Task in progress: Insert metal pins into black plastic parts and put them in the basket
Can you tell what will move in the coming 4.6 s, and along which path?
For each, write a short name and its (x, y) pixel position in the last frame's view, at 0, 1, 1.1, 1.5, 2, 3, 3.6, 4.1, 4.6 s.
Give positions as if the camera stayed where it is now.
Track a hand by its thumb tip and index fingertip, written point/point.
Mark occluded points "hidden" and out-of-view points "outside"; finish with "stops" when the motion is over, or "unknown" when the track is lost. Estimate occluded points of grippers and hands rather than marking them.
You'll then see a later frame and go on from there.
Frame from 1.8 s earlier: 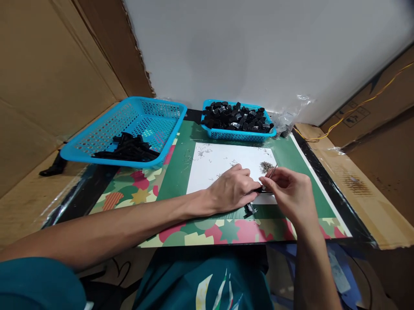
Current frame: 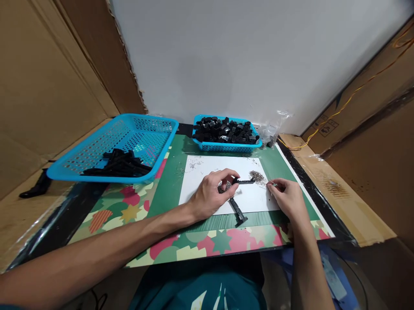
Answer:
long black plastic part: (241, 182) (237, 183) (237, 183) (238, 182) (239, 183) (251, 189) (250, 191) (250, 195) (246, 199)
thin metal pin: (270, 183) (268, 184) (269, 186) (269, 186) (269, 188) (257, 206) (251, 201) (264, 194) (257, 196)
left hand: (237, 185)/(239, 180) (239, 191)/(242, 185) (239, 192)/(243, 185) (239, 192)/(243, 187) (240, 193)/(243, 187) (249, 200)/(249, 203) (249, 200)/(245, 205) (249, 202)/(254, 193) (249, 204)/(251, 203)
right hand: (268, 184)/(267, 187) (267, 184)/(267, 188) (267, 186)/(267, 189) (266, 186)/(266, 191) (267, 188)/(267, 191) (254, 205)/(257, 204) (251, 203)/(251, 204) (266, 198)/(265, 201) (256, 198)/(256, 204)

